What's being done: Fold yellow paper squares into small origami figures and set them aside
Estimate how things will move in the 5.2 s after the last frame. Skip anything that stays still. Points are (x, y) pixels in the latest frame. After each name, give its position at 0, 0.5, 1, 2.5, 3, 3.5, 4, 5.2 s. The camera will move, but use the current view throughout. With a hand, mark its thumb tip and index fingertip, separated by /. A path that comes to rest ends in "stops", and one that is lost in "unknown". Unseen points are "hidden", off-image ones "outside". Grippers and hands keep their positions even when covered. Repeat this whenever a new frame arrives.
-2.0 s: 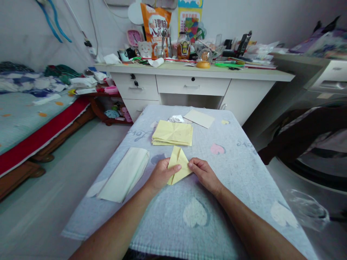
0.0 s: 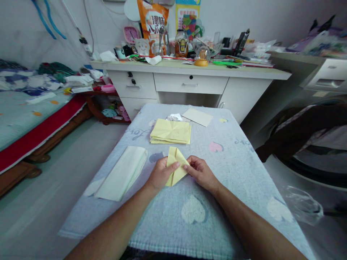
folded yellow origami paper: (176, 166) (177, 172) (186, 177) (185, 161) (185, 164) stops
left hand: (181, 164)/(182, 163) (179, 162)/(176, 160) (182, 170)/(181, 165) (176, 161)/(176, 161) (176, 171)/(178, 172) (177, 171)/(178, 173) (176, 173)/(177, 175) (179, 171)/(179, 169)
right hand: (185, 165)/(188, 168) (184, 166)/(189, 171) (186, 166)/(189, 156) (185, 168)/(189, 166) (189, 171)/(188, 171) (186, 171)/(189, 176) (187, 172)/(191, 176) (188, 168)/(191, 172)

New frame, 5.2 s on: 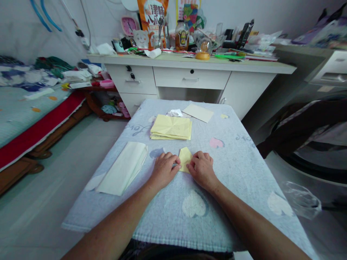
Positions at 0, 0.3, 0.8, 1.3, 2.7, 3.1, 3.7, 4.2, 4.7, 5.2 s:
folded yellow origami paper: (185, 160) (185, 161) (185, 160) (185, 160) (189, 163) (187, 162) (188, 161) (188, 161) (184, 168) (183, 168)
left hand: (180, 166)/(179, 165) (180, 166)/(179, 165) (180, 166)/(179, 165) (180, 167)/(183, 161) (177, 168)/(183, 159) (173, 167)/(181, 155) (183, 163)/(181, 163) (180, 157)/(175, 153) (177, 158)/(183, 156) (179, 167)/(182, 168)
right hand: (188, 164)/(191, 168) (188, 164)/(191, 168) (188, 165)/(192, 168) (187, 165)/(192, 168) (198, 175)/(194, 148) (188, 168)/(192, 147) (187, 168)/(193, 143) (190, 161)/(190, 155) (190, 166)/(188, 158) (188, 177)/(184, 165)

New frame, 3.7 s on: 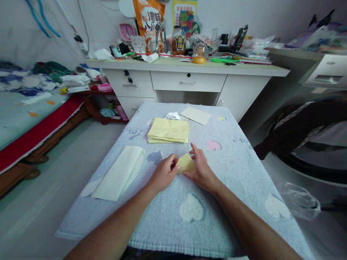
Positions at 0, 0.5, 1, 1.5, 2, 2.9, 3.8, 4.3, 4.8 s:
folded yellow origami paper: (185, 164) (185, 165) (181, 171) stops
left hand: (180, 166)/(179, 166) (177, 160)/(172, 156) (174, 161)/(180, 159) (176, 170)/(179, 171) (175, 179)/(178, 175) (176, 173)/(175, 175) (172, 172)/(167, 175) (168, 173)/(173, 172) (170, 174)/(170, 171)
right hand: (184, 171)/(190, 146) (186, 164)/(187, 158) (187, 169)/(185, 161) (185, 181)/(181, 168) (187, 178)/(181, 169) (190, 169)/(189, 169) (191, 165)/(195, 167) (188, 168)/(185, 170) (180, 170)/(186, 161)

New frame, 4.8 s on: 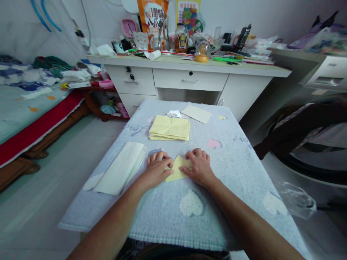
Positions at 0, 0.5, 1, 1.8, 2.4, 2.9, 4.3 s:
folded yellow origami paper: (179, 169) (181, 168) (180, 168) (181, 154) (181, 156) (181, 163) (183, 160)
left hand: (171, 171)/(171, 168) (165, 172)/(170, 166) (177, 170)/(180, 153) (177, 159)/(174, 151) (171, 165)/(174, 163) (170, 170)/(175, 167) (173, 163)/(171, 168)
right hand: (181, 167)/(186, 158) (195, 163)/(196, 150) (184, 169)/(187, 161) (189, 159)/(189, 160) (198, 161)/(191, 159) (196, 164)/(190, 165) (194, 160)/(195, 161)

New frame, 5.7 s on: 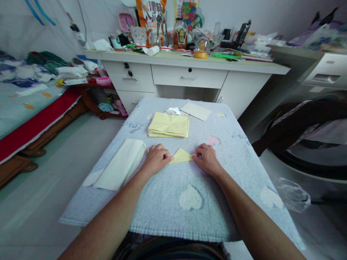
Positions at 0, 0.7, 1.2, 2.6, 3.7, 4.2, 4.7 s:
folded yellow origami paper: (181, 156) (181, 156) (181, 155) (181, 155) (177, 152) (179, 160) (178, 164)
left hand: (172, 158)/(167, 161) (172, 156)/(167, 159) (170, 157)/(172, 153) (167, 160)/(168, 160) (171, 164)/(176, 149) (176, 157)/(176, 158) (178, 158)/(178, 160)
right hand: (194, 156)/(196, 158) (194, 155)/(196, 158) (194, 155)/(196, 155) (193, 157)/(199, 150) (188, 157)/(184, 157) (183, 165)/(183, 168) (181, 167)/(183, 172)

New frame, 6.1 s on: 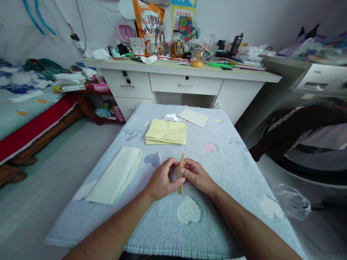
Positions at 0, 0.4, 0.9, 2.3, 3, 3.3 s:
left hand: (183, 179)/(181, 168) (182, 177)/(181, 166) (179, 180)/(184, 166) (172, 162)/(176, 158) (175, 162)/(174, 161) (178, 165)/(176, 168)

